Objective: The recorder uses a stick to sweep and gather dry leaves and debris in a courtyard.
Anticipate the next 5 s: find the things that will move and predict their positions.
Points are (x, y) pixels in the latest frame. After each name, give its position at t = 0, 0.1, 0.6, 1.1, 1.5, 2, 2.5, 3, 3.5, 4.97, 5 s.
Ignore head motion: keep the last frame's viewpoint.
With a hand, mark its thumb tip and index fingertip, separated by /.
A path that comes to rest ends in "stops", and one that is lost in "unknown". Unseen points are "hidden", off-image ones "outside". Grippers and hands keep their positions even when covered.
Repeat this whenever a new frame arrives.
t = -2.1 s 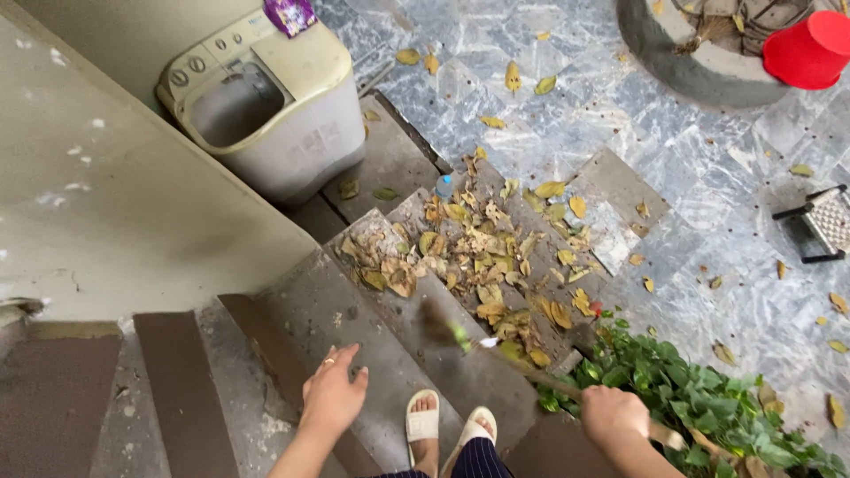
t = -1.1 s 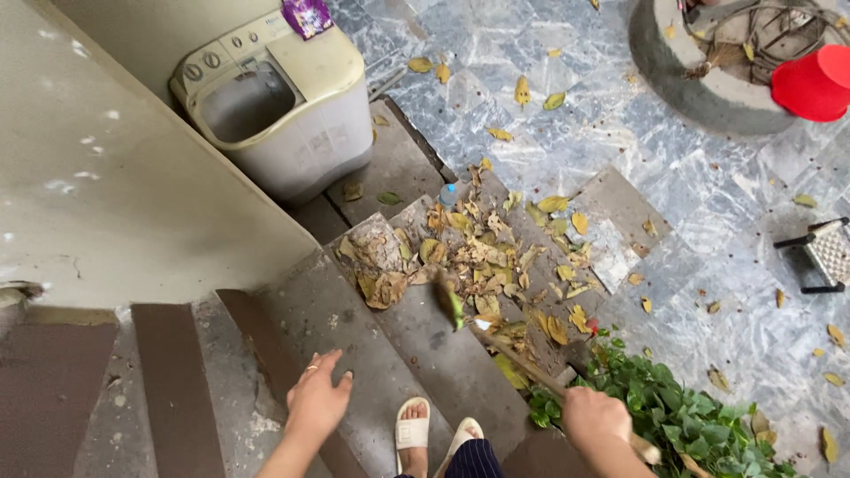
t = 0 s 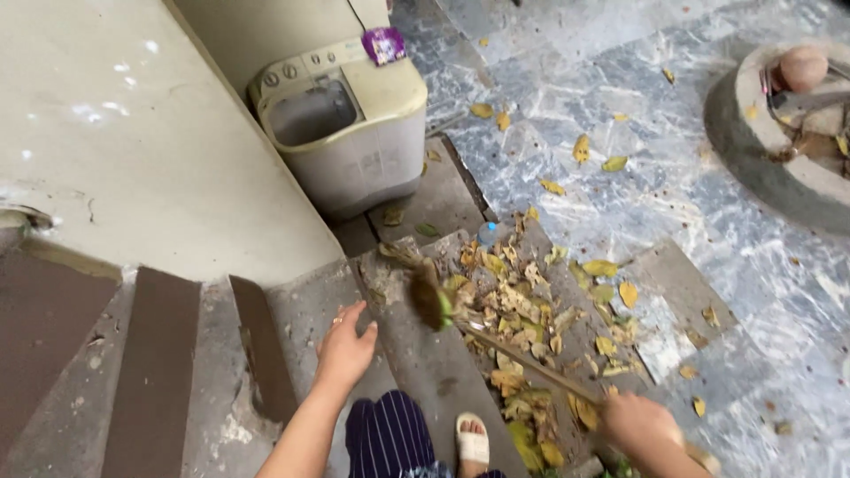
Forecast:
wooden stick broom with green head: (538, 366) (562, 365) (510, 357) (505, 335) (536, 325) (457, 321) (523, 316) (465, 341) (557, 374) (567, 389) (567, 399)
pile of dry yellow leaves: (515, 325) (525, 322) (538, 330) (533, 319) (536, 315) (517, 315) (523, 322) (519, 325) (523, 325) (532, 341) (533, 341)
left hand: (373, 325)/(362, 302) (379, 328)/(364, 304) (384, 336)/(366, 310) (363, 360)/(344, 337) (368, 350)/(349, 325) (345, 372)/(323, 346) (369, 360)/(348, 336) (357, 377)/(337, 351) (386, 361)/(367, 337) (381, 372)/(362, 347) (382, 373)/(364, 348)
right hand: (607, 418)/(611, 419) (639, 421)/(643, 425) (569, 401)/(581, 408) (553, 363)/(552, 363) (602, 368)/(587, 357) (505, 348)/(506, 343) (575, 354)/(577, 352) (509, 361)/(502, 357) (629, 397)/(595, 386) (635, 419)/(611, 395) (631, 425)/(605, 400)

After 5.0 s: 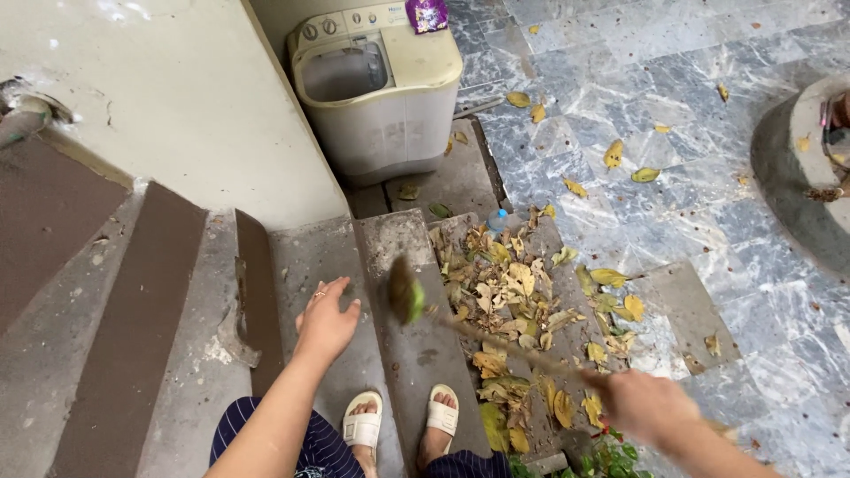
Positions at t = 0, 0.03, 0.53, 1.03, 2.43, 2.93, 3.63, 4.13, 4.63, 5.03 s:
wooden stick broom with green head: (534, 358) (532, 369) (583, 367) (522, 416) (553, 319) (499, 226) (503, 251) (612, 367) (637, 390) (577, 366)
pile of dry yellow leaves: (510, 308) (511, 309) (514, 312) (502, 323) (530, 293) (533, 211) (558, 215) (588, 256) (610, 279) (622, 284)
left hand: (356, 304)/(344, 278) (357, 305)/(345, 279) (358, 317)/(345, 292) (355, 323)/(346, 296) (433, 229)/(427, 205) (427, 172)/(425, 154) (460, 170)/(462, 156) (505, 203)/(508, 188) (529, 231)/(533, 214) (527, 237)/(530, 222)
right hand: (593, 397)/(576, 373) (589, 403)/(570, 377) (661, 407)/(631, 381) (596, 446)/(587, 439) (604, 370)/(596, 370) (527, 261)/(518, 252) (520, 289)/(513, 287) (627, 406)/(635, 414) (661, 434)/(658, 433) (612, 412)/(594, 394)

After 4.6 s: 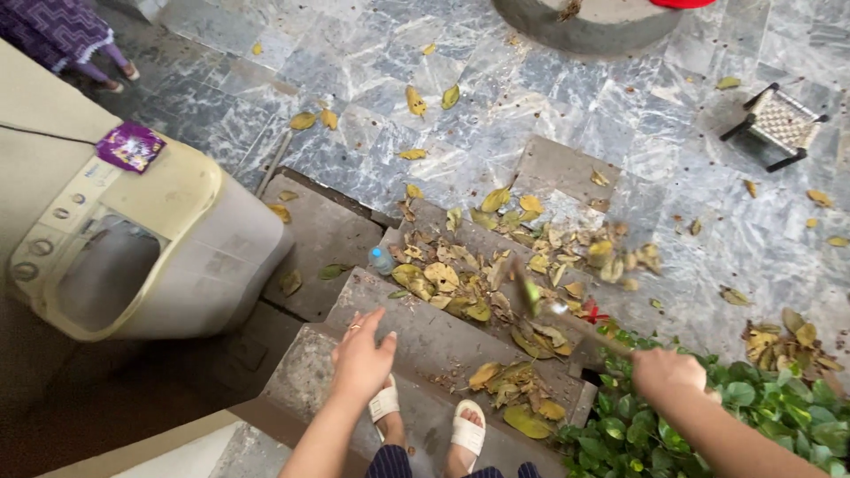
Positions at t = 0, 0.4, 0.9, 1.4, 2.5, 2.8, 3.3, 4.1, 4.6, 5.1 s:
wooden stick broom with green head: (600, 339) (545, 379) (582, 391) (623, 360) (563, 280) (571, 352) (584, 413) (565, 395) (525, 392) (535, 356)
pile of dry yellow leaves: (498, 279) (510, 287) (518, 283) (526, 286) (514, 290) (519, 284) (510, 270) stops
left hand: (392, 336)/(379, 308) (396, 349)/(384, 322) (396, 358)/(383, 330) (409, 359)/(396, 328) (386, 363)/(371, 334) (384, 363)/(371, 334) (385, 378)/(371, 349) (371, 389)/(356, 359) (353, 394)/(338, 366) (327, 403)/(310, 376)
right hand: (650, 367)/(646, 361) (606, 401)/(578, 389) (637, 416)/(636, 411) (688, 380)/(681, 369) (622, 313)/(629, 318) (628, 357)/(633, 355) (642, 426)/(649, 422) (629, 416)/(630, 416) (578, 403)/(584, 405) (598, 379)/(619, 391)

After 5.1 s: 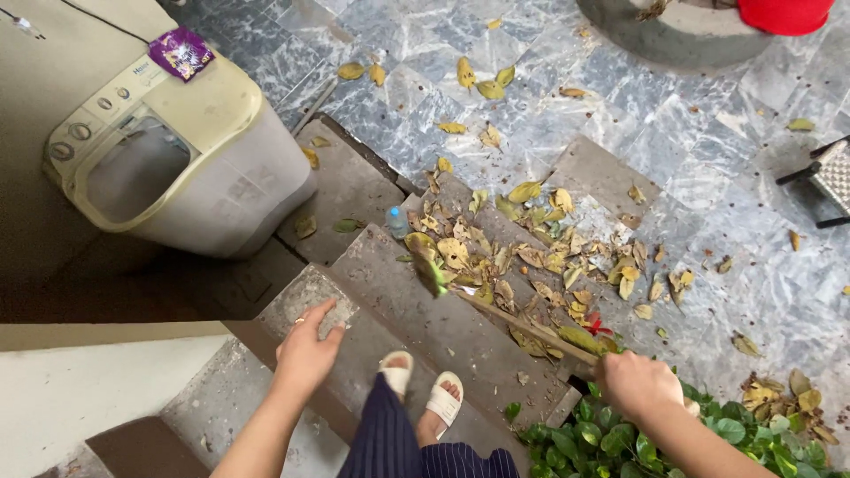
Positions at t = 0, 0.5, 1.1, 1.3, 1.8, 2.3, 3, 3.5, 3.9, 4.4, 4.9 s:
wooden stick broom with green head: (545, 336) (481, 334) (495, 371) (510, 416) (575, 398) (609, 371) (497, 385) (517, 303) (441, 330) (497, 285) (410, 286)
pile of dry yellow leaves: (531, 263) (531, 263) (531, 263) (531, 263) (531, 263) (531, 263) (531, 263) (498, 261) (498, 256) (488, 254) (482, 242)
left hand: (341, 326)/(330, 298) (331, 316)/(321, 287) (299, 382)/(285, 354) (316, 428)/(296, 399) (344, 459)/(322, 427) (373, 434)/(348, 403) (343, 386)/(326, 358) (320, 356)/(305, 333) (307, 355)/(295, 332) (284, 338)/(271, 316) (294, 315)/(275, 295)
right hand: (603, 371)/(621, 386) (544, 359)/(564, 368) (570, 389)/(605, 384) (581, 428)/(615, 423) (683, 412)/(693, 403) (684, 404)/(714, 413) (563, 402)/(542, 393) (588, 335)/(569, 322) (501, 345)/(494, 337) (546, 314)/(536, 308) (468, 304)/(456, 297)

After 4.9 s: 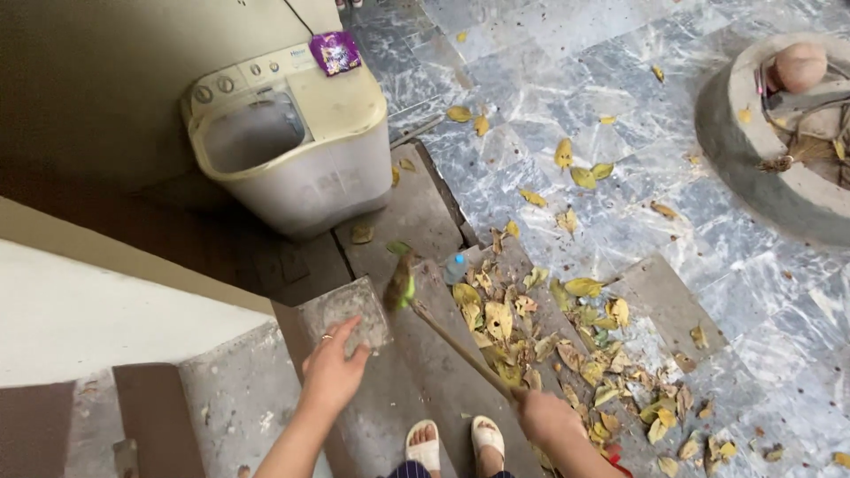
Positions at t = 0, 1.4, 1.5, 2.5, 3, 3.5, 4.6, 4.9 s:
wooden stick broom with green head: (470, 358) (529, 378) (525, 377) (686, 435) (601, 421) (685, 430) (616, 342) (627, 336)
pile of dry yellow leaves: (558, 348) (626, 379) (626, 379) (632, 397) (625, 394) (617, 384) (612, 342) (612, 342)
left hand: (365, 344)/(354, 316) (454, 347)/(441, 323) (454, 348)/(441, 323) (482, 347)/(471, 322) (497, 340)/(486, 316) (532, 310)/(526, 289) (609, 337)/(592, 330) (621, 374)/(612, 373)
right hand: (523, 407)/(511, 391) (583, 420)/(573, 410) (570, 412)/(562, 403) (758, 473)/(733, 462) (659, 457)/(645, 448) (740, 471)/(735, 473) (609, 388)/(601, 391) (612, 371)/(599, 368)

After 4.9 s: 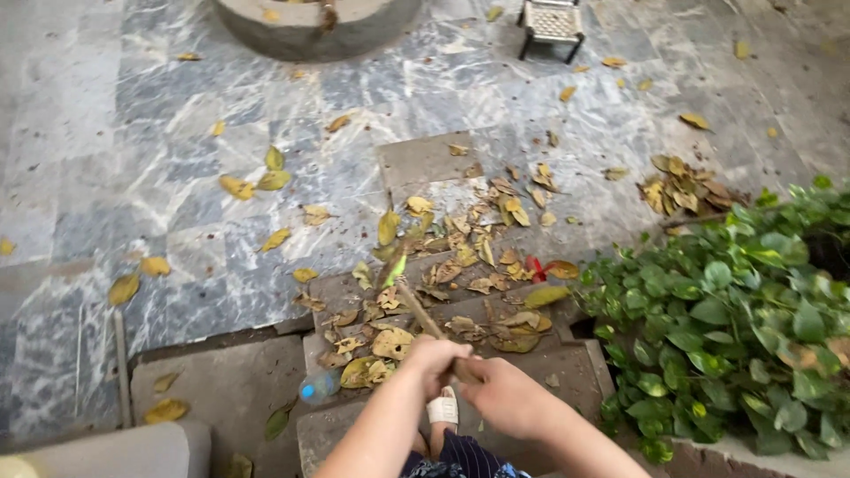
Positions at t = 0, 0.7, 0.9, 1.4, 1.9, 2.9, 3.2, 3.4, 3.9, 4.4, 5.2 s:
wooden stick broom with green head: (428, 324) (435, 310) (415, 302) (433, 292) (464, 339) (477, 391) (469, 345) (485, 335) (526, 462) (547, 449) (509, 434)
pile of dry yellow leaves: (438, 281) (465, 250) (461, 240) (471, 251) (471, 251) (471, 251) (477, 255) (485, 260) stops
left hand: (467, 346)/(464, 348) (410, 318)/(408, 318) (406, 307)/(402, 305) (398, 236)/(408, 254) (448, 331)/(442, 339) (460, 389)/(454, 391) (449, 356)/(445, 359) (464, 354)/(462, 361) (495, 437)/(491, 452) (466, 371)/(466, 366) (420, 321)/(426, 315)
right hand: (465, 386)/(456, 386) (630, 358)/(606, 361) (635, 389)/(607, 387) (605, 447)/(583, 443) outside outside outside outside outside (508, 466)/(503, 476) (469, 463)/(469, 460)

